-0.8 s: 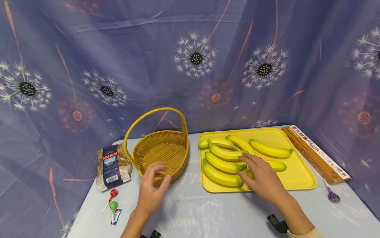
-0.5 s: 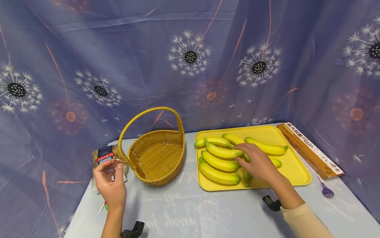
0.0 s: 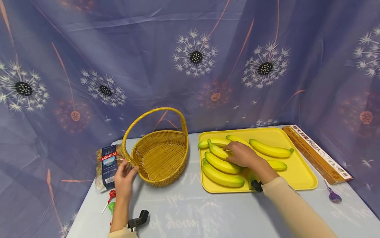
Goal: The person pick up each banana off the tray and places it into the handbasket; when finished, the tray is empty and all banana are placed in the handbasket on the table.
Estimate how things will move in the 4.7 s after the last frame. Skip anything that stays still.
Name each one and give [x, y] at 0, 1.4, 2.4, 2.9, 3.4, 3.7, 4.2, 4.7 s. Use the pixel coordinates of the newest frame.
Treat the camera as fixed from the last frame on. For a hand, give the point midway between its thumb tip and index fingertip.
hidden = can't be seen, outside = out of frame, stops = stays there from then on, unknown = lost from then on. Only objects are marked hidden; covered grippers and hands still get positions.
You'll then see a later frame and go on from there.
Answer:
yellow banana: [222, 153] [195, 146] [166, 156] [158, 157] [156, 149] [156, 149] [160, 149] [160, 149]
left hand: [132, 164] [136, 165] [141, 170] stops
right hand: [225, 154] [195, 146] [159, 145] [156, 146] [161, 146] [160, 146] [162, 142] [188, 139]

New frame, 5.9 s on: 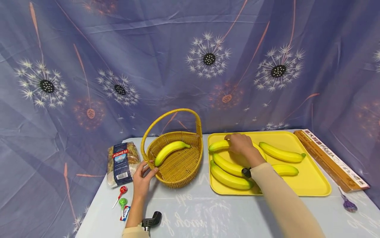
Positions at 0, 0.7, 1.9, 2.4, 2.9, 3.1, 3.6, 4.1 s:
yellow banana: [224, 145] [208, 139] [166, 149] [168, 153] [168, 156] [169, 155] [172, 153] [172, 153]
right hand: [227, 144] [210, 139] [170, 146] [171, 149] [171, 150] [174, 149] [176, 144] [192, 139]

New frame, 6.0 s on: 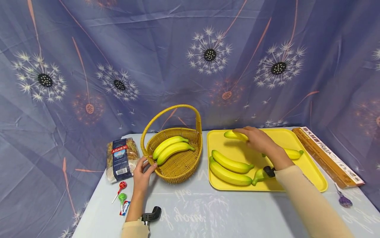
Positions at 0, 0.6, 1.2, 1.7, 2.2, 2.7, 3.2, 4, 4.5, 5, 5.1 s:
yellow banana: [243, 138] [220, 136] [194, 138] [180, 143] [173, 153] [171, 155] [169, 156] [173, 160] [177, 157] stops
right hand: [242, 136] [220, 135] [195, 136] [180, 140] [169, 151] [169, 154] [169, 154] [170, 156] [177, 147] [196, 141] [202, 143]

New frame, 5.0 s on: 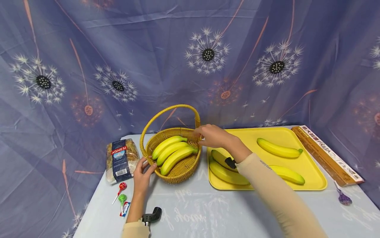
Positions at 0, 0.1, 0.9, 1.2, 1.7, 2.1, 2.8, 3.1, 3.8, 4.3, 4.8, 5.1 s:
yellow banana: [221, 159] [221, 159] [227, 161] [224, 157] [205, 148] [190, 146] [173, 158] [173, 169] [175, 169] stops
right hand: [195, 141] [201, 142] [223, 162] [223, 157] [208, 150] [192, 147] [175, 157] [177, 169] [179, 167] [186, 155] [207, 158] [216, 169]

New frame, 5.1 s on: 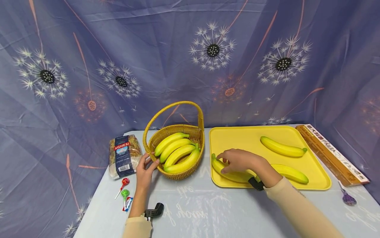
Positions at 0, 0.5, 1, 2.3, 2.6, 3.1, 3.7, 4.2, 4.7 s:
yellow banana: [230, 173] [229, 173] [220, 160] [171, 154] [167, 159] stops
right hand: [219, 167] [222, 169] [214, 157] [162, 144] [156, 149] [155, 149] [160, 145] [179, 139] [212, 138]

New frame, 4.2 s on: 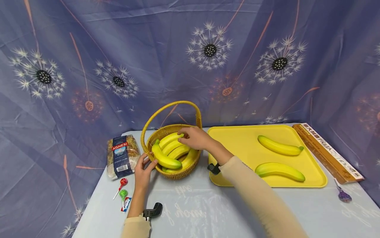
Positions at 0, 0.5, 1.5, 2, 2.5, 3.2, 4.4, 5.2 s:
yellow banana: [280, 147] [280, 147] [279, 149] [279, 149] [262, 145] [227, 138] [179, 142] [169, 152]
right hand: [177, 138] [210, 138] [278, 149] [281, 151] [259, 144] [225, 139] [172, 141] [164, 148]

